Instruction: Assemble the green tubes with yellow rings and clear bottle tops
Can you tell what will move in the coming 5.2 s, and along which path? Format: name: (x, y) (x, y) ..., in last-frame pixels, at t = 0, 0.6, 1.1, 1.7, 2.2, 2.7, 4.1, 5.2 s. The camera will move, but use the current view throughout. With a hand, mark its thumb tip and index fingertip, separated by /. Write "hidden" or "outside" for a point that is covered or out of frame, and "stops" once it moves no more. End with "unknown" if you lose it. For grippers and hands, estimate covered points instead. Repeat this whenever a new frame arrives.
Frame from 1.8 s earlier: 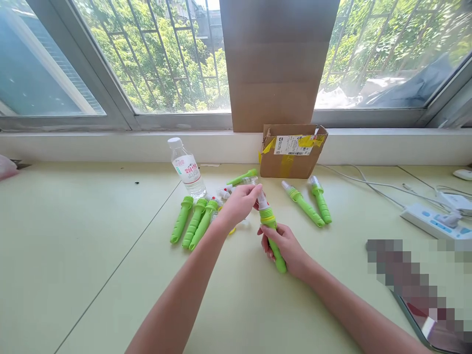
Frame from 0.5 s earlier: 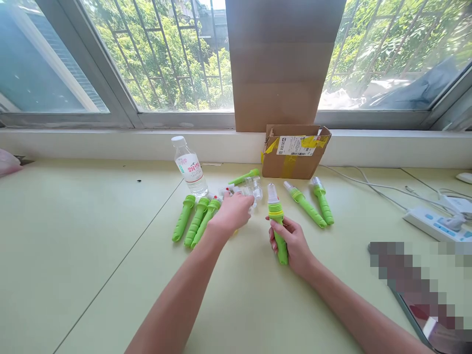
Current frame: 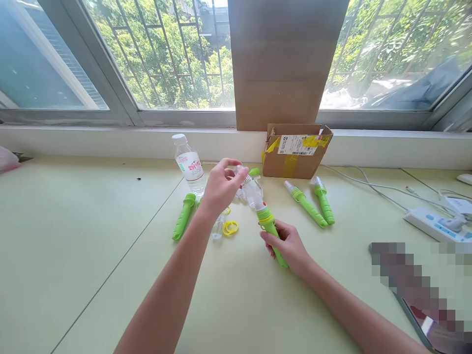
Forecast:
green ribbed tube: (271, 236) (269, 236) (268, 231) (268, 231) (269, 228) (268, 227) (274, 225) (272, 229)
clear plastic cap: (247, 184) (251, 199) (252, 197) (251, 197) (252, 195) (251, 195) (256, 196) (253, 204)
left hand: (251, 172)/(245, 170) (266, 196)/(253, 195) (265, 194)/(252, 191) (262, 192)/(251, 190) (263, 191)/(253, 188) (262, 190)/(253, 188) (268, 182)/(259, 184) (259, 174)/(252, 198)
right hand: (262, 233)/(264, 235) (260, 236)/(265, 233) (259, 235)/(266, 229) (261, 232)/(267, 229) (264, 230)/(267, 230) (267, 227)/(266, 230) (268, 228)/(269, 225) (266, 231)/(270, 235)

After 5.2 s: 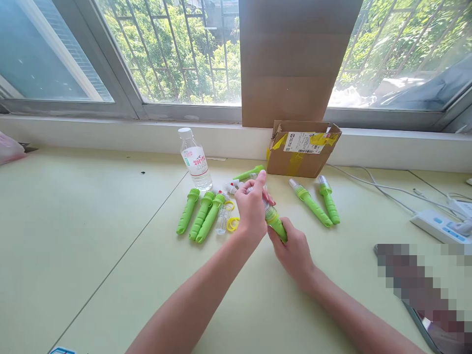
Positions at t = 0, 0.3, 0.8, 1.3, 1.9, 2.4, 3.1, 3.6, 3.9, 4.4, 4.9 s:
green ribbed tube: (278, 226) (275, 225) (280, 224) (273, 229) (282, 226) (273, 231) (276, 231) (274, 238) (277, 226) stops
clear plastic cap: (260, 200) (261, 200) (266, 196) (263, 205) (267, 196) (263, 203) (262, 196) (263, 205) (271, 200) (267, 197) (271, 199)
left hand: (268, 170)/(260, 194) (274, 175)/(262, 197) (280, 173)/(272, 193) (278, 175)/(264, 200) (287, 175)/(275, 198) (283, 176)/(267, 201) (281, 183)/(270, 202) (286, 194)/(265, 210) (287, 181)/(280, 199) (284, 192)/(275, 205) (294, 188)/(284, 207)
right hand: (271, 228)/(276, 232) (268, 233)/(282, 240) (274, 229)/(286, 238) (262, 243)/(277, 249) (273, 232)/(284, 240) (260, 240)/(276, 248) (267, 234)/(281, 244) (260, 255)/(278, 254) (266, 235)/(280, 244) stops

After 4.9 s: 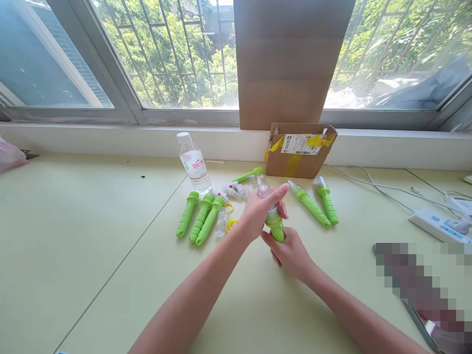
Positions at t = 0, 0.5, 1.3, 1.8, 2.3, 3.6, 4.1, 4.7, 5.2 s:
green ribbed tube: (277, 229) (284, 233) (275, 239) (287, 237) (285, 212) (311, 208) stops
clear plastic cap: (268, 201) (268, 199) (267, 204) (274, 203) (264, 190) (294, 185) stops
left hand: (290, 190)/(280, 209) (290, 188)/(280, 209) (292, 202)/(272, 211) (296, 191)/(284, 208) (257, 179)/(250, 177) (285, 225)/(282, 220) (280, 227)/(282, 218) (274, 222)/(272, 217) (271, 220)/(264, 217)
right hand: (265, 236)/(278, 248) (268, 234)/(286, 246) (259, 258)/(276, 256) (261, 258)/(280, 258) (287, 222)/(282, 206) (296, 215)/(298, 204) (281, 218)/(272, 208) (281, 219)/(274, 208) (281, 223)/(276, 215)

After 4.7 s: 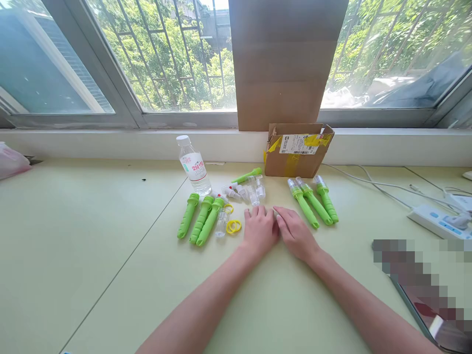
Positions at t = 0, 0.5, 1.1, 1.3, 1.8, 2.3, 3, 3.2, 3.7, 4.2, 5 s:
yellow ring: (235, 226) (234, 226) (246, 212) (250, 211) (248, 213) (279, 210) (275, 215) (274, 215) (275, 218) (271, 217) (281, 218)
left hand: (273, 222)/(272, 217) (271, 220)/(263, 217) (271, 221)/(270, 218) (270, 222)/(271, 219) (270, 222)/(271, 217) (274, 223)/(280, 206) (272, 211)/(271, 210) (272, 210)/(268, 209) (272, 211)/(270, 211) (265, 208)/(264, 207) (270, 212)/(270, 209)
right hand: (280, 218)/(273, 208) (280, 222)/(275, 214) (280, 222)/(275, 215) (280, 222)/(274, 216) (280, 222)/(274, 216) (279, 220)/(274, 212) (277, 221)/(274, 210) (273, 225)/(273, 210) (276, 223)/(274, 214) (278, 221)/(273, 218) (279, 221)/(280, 224)

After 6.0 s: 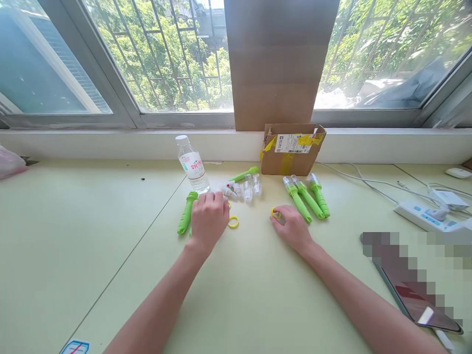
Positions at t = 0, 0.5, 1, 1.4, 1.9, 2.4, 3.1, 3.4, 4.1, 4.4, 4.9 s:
green ribbed tube: (208, 217) (207, 217) (208, 216) (215, 209) (256, 223) (257, 225) (259, 225) (260, 225) (257, 226) stops
left hand: (225, 202)/(222, 200) (225, 208)/(216, 207) (229, 210)/(214, 198) (228, 204)/(213, 196) (261, 224)/(254, 225) (262, 229)/(255, 228) (261, 229)/(255, 227) (262, 229)/(256, 227) (261, 228)/(255, 226) (258, 228)/(254, 225) (256, 228)/(253, 226)

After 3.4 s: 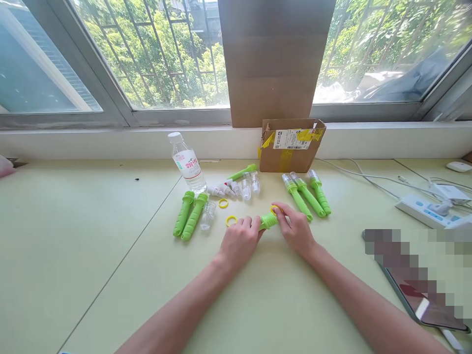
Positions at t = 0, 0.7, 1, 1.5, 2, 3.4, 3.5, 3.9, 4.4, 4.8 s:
green ribbed tube: (259, 225) (256, 226) (256, 226) (254, 226) (254, 226) (254, 227) (254, 227) (255, 228) (253, 232) (251, 234)
right hand: (277, 211)/(270, 208) (271, 221)/(269, 214) (270, 222)/(272, 217) (268, 223)/(271, 222) (267, 224)/(271, 223) (268, 223)/(275, 220) stops

